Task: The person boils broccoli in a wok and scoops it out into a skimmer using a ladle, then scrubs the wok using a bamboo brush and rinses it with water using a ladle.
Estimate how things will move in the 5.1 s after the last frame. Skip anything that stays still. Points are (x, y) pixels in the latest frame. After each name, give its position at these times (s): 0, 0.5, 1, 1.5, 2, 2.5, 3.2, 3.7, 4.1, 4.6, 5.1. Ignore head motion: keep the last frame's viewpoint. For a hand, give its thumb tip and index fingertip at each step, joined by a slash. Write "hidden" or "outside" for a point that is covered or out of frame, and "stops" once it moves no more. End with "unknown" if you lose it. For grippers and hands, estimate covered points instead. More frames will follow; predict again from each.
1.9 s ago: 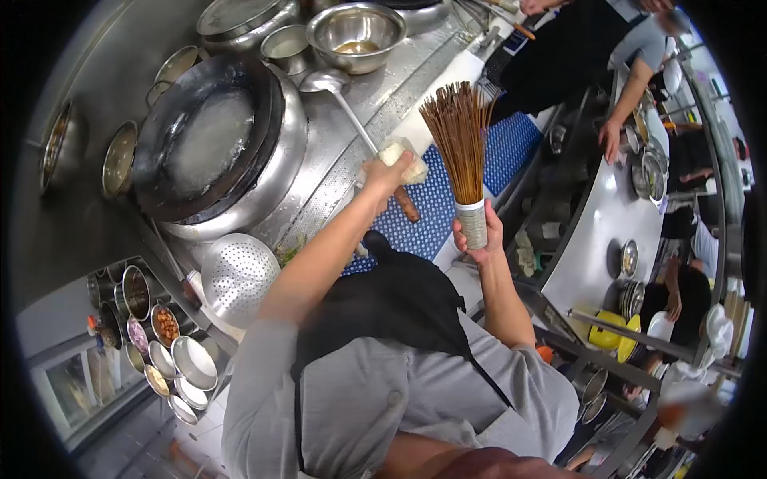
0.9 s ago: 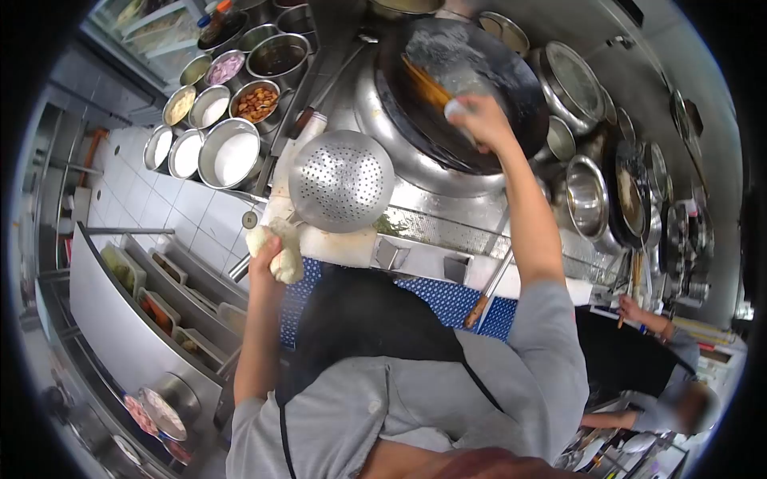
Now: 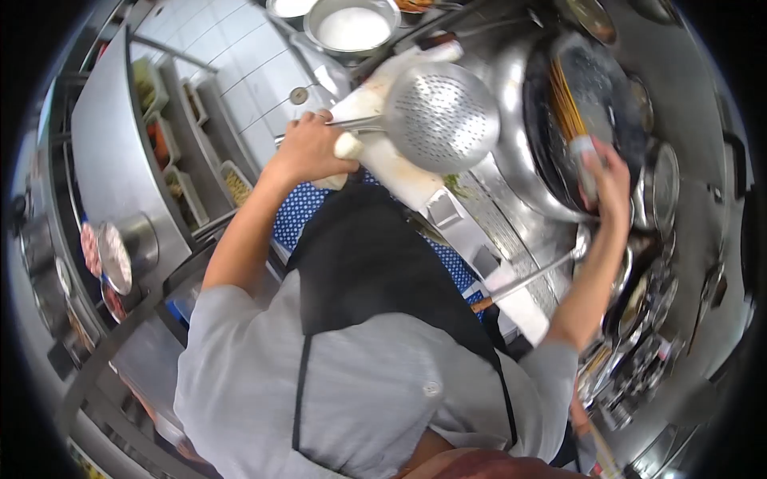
bamboo wok brush: (575, 132) (597, 121) (592, 101) (582, 106) (614, 127) (618, 131) (584, 116) (598, 133) (583, 156) (595, 133) (614, 130)
white folded cloth: (340, 156) (332, 146) (359, 137) (396, 133) (408, 133) (395, 138) (403, 133) (385, 128) (407, 141) (416, 162) (416, 171)
left hand: (346, 162)/(337, 136) (336, 151)/(337, 126) (373, 148)/(366, 124) (409, 148)/(404, 127) (420, 150)/(415, 134) (407, 151)/(404, 133) (415, 147)/(412, 133) (398, 143)/(397, 128) (415, 159)/(415, 144) (422, 177)/(423, 160) (426, 186)/(426, 168)
right hand: (584, 156)/(587, 145) (594, 132)/(605, 129) (589, 114)/(596, 111) (588, 128)/(591, 125) (606, 141)/(613, 138) (610, 148)/(618, 141) (588, 142)/(592, 131) (595, 149)/(600, 147) (583, 192)/(589, 174) (590, 158)/(595, 146) (608, 146)/(612, 138)

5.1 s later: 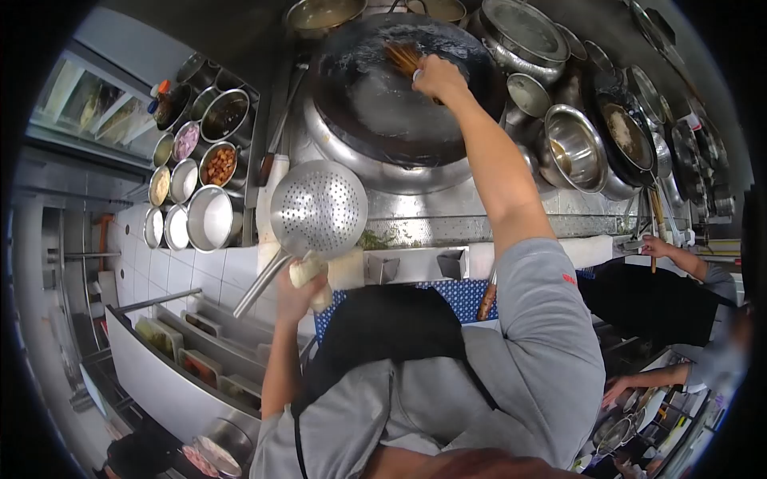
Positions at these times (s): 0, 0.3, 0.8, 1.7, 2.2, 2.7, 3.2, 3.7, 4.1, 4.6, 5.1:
bamboo wok brush: (411, 66) (452, 90) (445, 93) (415, 78) (414, 151) (412, 142) (431, 122) (392, 175) (506, 225) (447, 146) (372, 114)
white folded cloth: (309, 277) (312, 286) (314, 275) (397, 157) (340, 175) (351, 147) (377, 116) (327, 214) (332, 175) (388, 158) (383, 169)
large black wok: (407, 89) (407, 89) (407, 89) (408, 90) (402, 111) (422, 94) (450, 71) (404, 92) (403, 100) (404, 86) (405, 82)
left hand: (322, 279)/(316, 267) (325, 286)/(318, 277) (316, 270)/(312, 260) (397, 145)/(401, 148) (349, 159)/(350, 167) (369, 135)/(367, 142) (395, 115)/(382, 112) (341, 211)/(326, 192) (338, 167)/(340, 166) (392, 148)/(393, 149) (389, 154)/(391, 159)
right hand: (421, 82)/(421, 71) (466, 107)/(470, 94) (462, 106)/(459, 90) (428, 90)/(431, 75) (443, 203)/(449, 173) (431, 204)/(443, 176) (434, 197)/(459, 160) (408, 261)/(428, 217) (485, 291)/(515, 269) (481, 188)/(483, 155) (403, 140)/(401, 116)

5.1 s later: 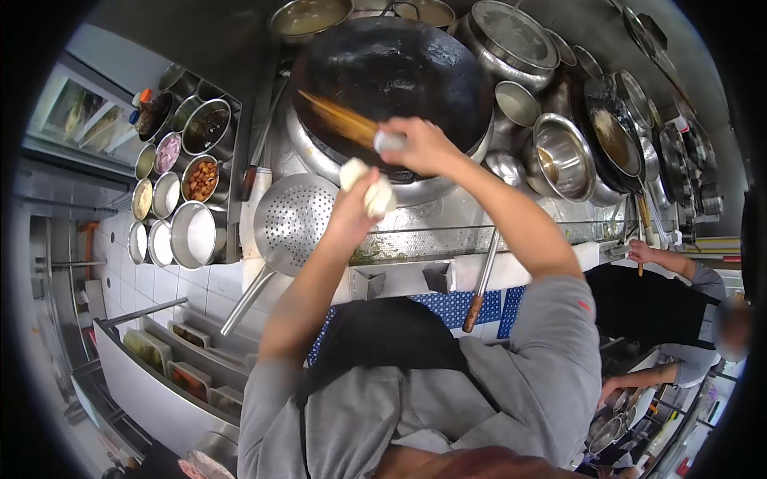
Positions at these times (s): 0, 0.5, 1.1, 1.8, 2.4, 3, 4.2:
bamboo wok brush: (357, 127) (366, 130) (471, 234) stops
white folded cloth: (368, 187) (410, 188) (424, 188) (413, 246) (417, 190) (268, 268) (384, 297)
long steel ladle with wooden handle: (494, 242) (494, 242) (494, 242) (509, 277) (545, 168) outside (496, 277)
left hand: (375, 172)/(376, 176) (416, 209)/(406, 176) (428, 205)/(413, 173) (417, 258)/(408, 235) (422, 205)/(409, 180) (278, 270)/(275, 254) (388, 308)/(382, 271)
right hand: (388, 157)/(386, 130) (415, 146)/(408, 123) (467, 274)/(481, 263) (482, 306)/(482, 298) (512, 234)/(517, 204) outside (474, 312)/(497, 285)

